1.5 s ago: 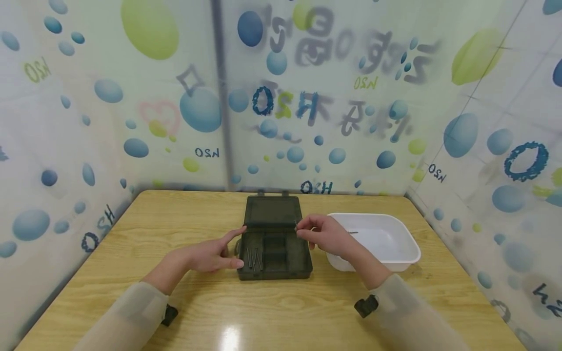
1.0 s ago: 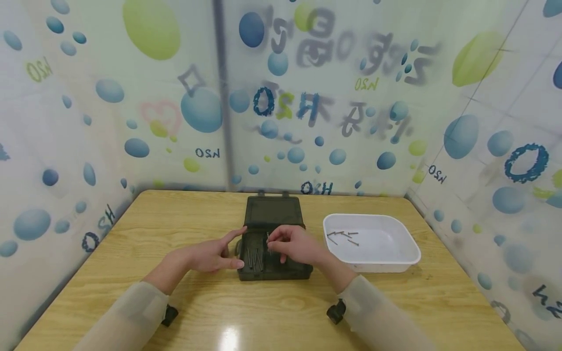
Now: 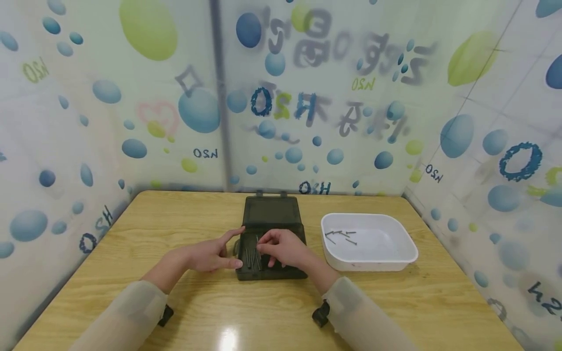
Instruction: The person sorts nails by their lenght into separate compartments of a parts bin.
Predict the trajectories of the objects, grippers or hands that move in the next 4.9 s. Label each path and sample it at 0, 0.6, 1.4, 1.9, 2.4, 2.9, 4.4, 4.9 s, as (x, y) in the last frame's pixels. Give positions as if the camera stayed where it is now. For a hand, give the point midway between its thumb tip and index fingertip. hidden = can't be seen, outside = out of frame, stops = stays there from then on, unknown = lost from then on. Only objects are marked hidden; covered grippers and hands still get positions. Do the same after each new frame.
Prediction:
long metal nail: (330, 240) (330, 240) (330, 240) (330, 240) (331, 238) (331, 237) (322, 216) (292, 223)
right hand: (253, 248) (253, 248) (332, 222) (327, 233) (326, 239) (326, 240) (318, 217) (288, 226)

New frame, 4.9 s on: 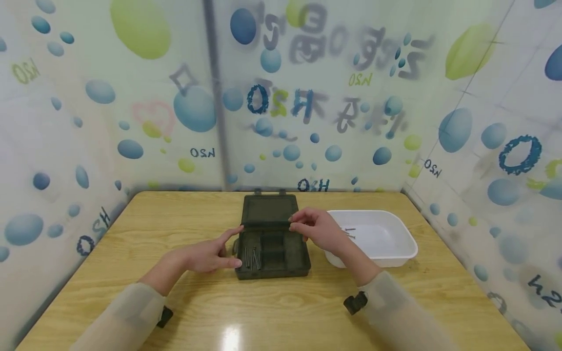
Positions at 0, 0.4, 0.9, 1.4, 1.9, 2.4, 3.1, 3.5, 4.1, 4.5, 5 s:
long metal nail: (290, 222) (266, 235) (256, 246) (256, 249) hidden hidden hidden hidden hidden hidden hidden
right hand: (286, 225) (262, 236) (252, 245) (250, 245) (257, 242) (316, 219) (349, 232) (345, 238) (346, 240) (346, 240) (341, 235)

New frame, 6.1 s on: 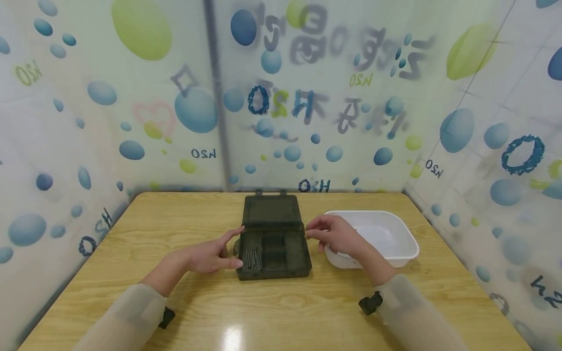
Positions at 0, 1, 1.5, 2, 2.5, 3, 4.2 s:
short metal nail: (306, 234) (297, 242) (294, 256) stops
right hand: (303, 232) (293, 240) (308, 233) (336, 227) (342, 234) stops

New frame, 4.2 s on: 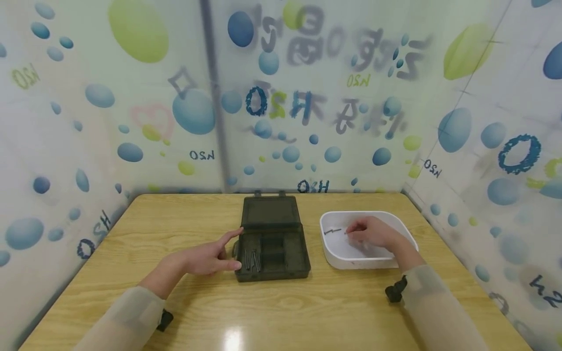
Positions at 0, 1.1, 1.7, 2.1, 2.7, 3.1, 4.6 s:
short metal nail: (346, 233) (320, 231) (297, 235) (293, 240) (287, 259) stops
right hand: (342, 236) (317, 230) (295, 235) (289, 239) (296, 234) (321, 224) (346, 237)

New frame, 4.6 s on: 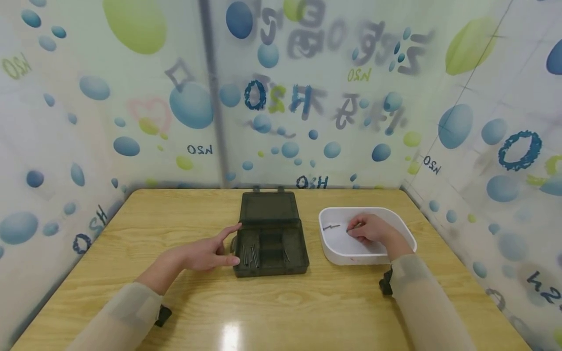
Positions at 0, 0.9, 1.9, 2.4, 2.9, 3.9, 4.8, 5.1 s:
short metal nail: (349, 230) (349, 232) (325, 220) (303, 223) (295, 232) (289, 252) hidden hidden
right hand: (344, 234) (345, 233) (320, 220) (300, 222) (292, 231) (318, 218) (331, 231) (331, 233)

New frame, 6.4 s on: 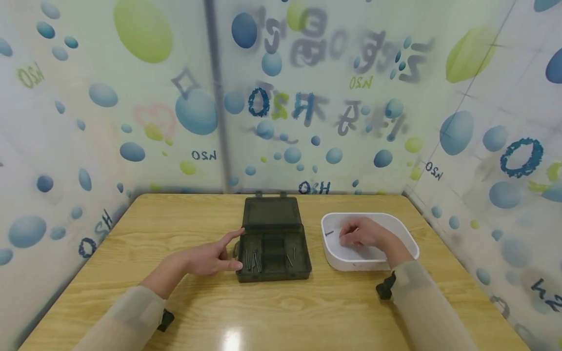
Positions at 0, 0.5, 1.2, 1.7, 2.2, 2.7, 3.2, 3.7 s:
short metal nail: (342, 236) (334, 227) (308, 232) (298, 236) (293, 255) hidden hidden hidden
right hand: (336, 239) (330, 227) (304, 232) (295, 237) (299, 233) (329, 227) (326, 236) (327, 240)

